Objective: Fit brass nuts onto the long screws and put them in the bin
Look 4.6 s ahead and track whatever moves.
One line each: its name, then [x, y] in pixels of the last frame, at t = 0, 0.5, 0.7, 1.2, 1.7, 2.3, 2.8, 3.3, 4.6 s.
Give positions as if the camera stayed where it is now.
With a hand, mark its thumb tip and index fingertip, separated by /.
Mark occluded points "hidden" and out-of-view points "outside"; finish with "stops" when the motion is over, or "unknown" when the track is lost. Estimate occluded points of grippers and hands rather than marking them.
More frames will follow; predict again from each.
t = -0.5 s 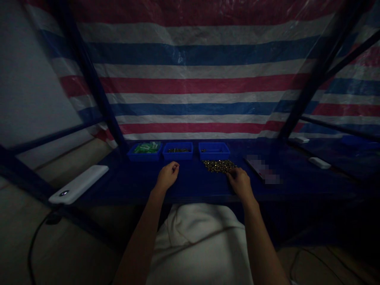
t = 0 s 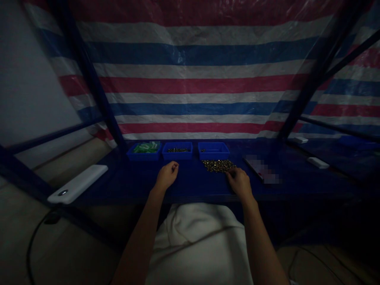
small brass nut: [227, 171] [227, 160] [219, 153] [220, 154] [224, 152] [220, 141] [223, 143] hidden hidden
right hand: [228, 173]/[228, 174] [227, 163]/[229, 161] [223, 152]/[220, 154] [220, 157]/[220, 155] [228, 155]/[226, 152] [220, 140]/[219, 141] [223, 146]/[224, 140] [237, 169]/[235, 169] [230, 170]/[227, 170]

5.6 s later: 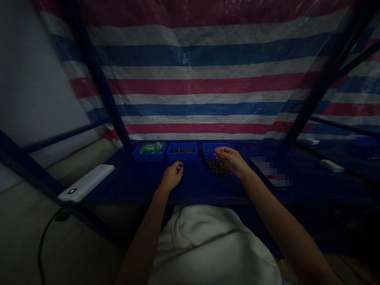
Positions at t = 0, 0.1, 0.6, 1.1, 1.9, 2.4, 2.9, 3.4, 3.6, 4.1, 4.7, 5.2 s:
small brass nut: [216, 151] [216, 152] [225, 143] [211, 150] hidden hidden hidden hidden hidden hidden hidden hidden
small brass nut: hidden hidden hidden hidden hidden [240, 173] [247, 170] [247, 167] [238, 159] [222, 147] [229, 144] [228, 142]
right hand: [216, 151]/[216, 151] [216, 154]/[216, 153] [226, 147]/[227, 142] [212, 152]/[211, 152] [244, 171]/[243, 171] [241, 173]/[242, 173] [247, 171]/[250, 170] [247, 169]/[249, 166] [239, 160]/[241, 157] [222, 143]/[222, 146] [229, 148]/[230, 143] [228, 145]/[228, 142]

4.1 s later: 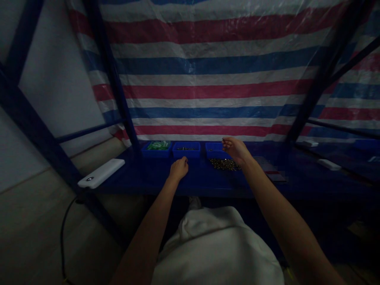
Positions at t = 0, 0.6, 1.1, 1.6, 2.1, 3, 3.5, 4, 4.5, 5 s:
small brass nut: hidden hidden hidden hidden hidden [242, 165] [224, 143] [230, 143] [238, 133] [216, 153]
right hand: [223, 137]/[223, 141] [230, 140]/[231, 137] [229, 141]/[229, 139] [244, 164]/[242, 164] [243, 167]/[243, 168] [244, 166]/[244, 166] [225, 147]/[224, 144] [231, 144]/[231, 143] [238, 134]/[238, 132] [217, 152]/[218, 152]

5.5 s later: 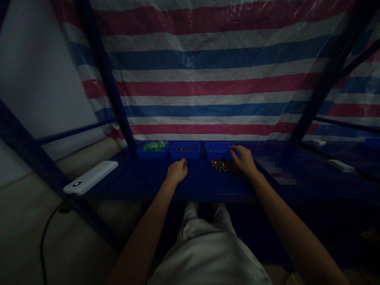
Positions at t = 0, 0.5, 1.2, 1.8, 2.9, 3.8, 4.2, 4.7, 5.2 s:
small brass nut: hidden hidden [241, 171] [232, 148] [231, 151] [230, 137] [231, 144] hidden hidden
right hand: [232, 153]/[229, 149] [245, 165]/[245, 166] [241, 172]/[243, 173] [236, 149]/[235, 147] [232, 154]/[232, 152] [230, 140]/[228, 137] [232, 147]/[230, 144] [251, 162]/[250, 161] [246, 166]/[245, 165]

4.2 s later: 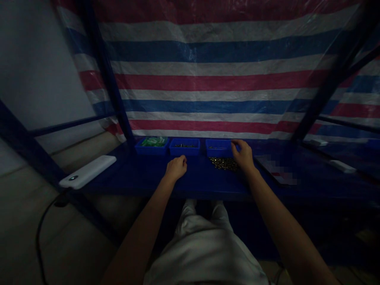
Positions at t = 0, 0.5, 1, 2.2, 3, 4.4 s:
small brass nut: hidden hidden [245, 164] [233, 144] [230, 139] hidden
right hand: [233, 145]/[230, 142] [252, 160]/[251, 159] [246, 165]/[245, 163] [235, 144]/[231, 144] [229, 141]/[230, 140] [245, 168]/[247, 171]

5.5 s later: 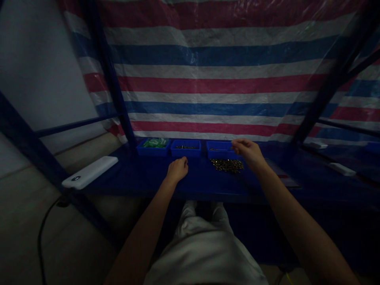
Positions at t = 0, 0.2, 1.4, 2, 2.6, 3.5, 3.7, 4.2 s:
small brass nut: hidden hidden hidden [236, 169] [237, 157] [232, 144] [233, 145] [232, 138]
right hand: [233, 142]/[233, 143] [234, 138]/[235, 135] [242, 168]/[240, 168] [237, 171]/[238, 170] [238, 158]/[239, 159] [233, 143]/[232, 146] [234, 147]/[236, 145] [231, 141]/[231, 139]

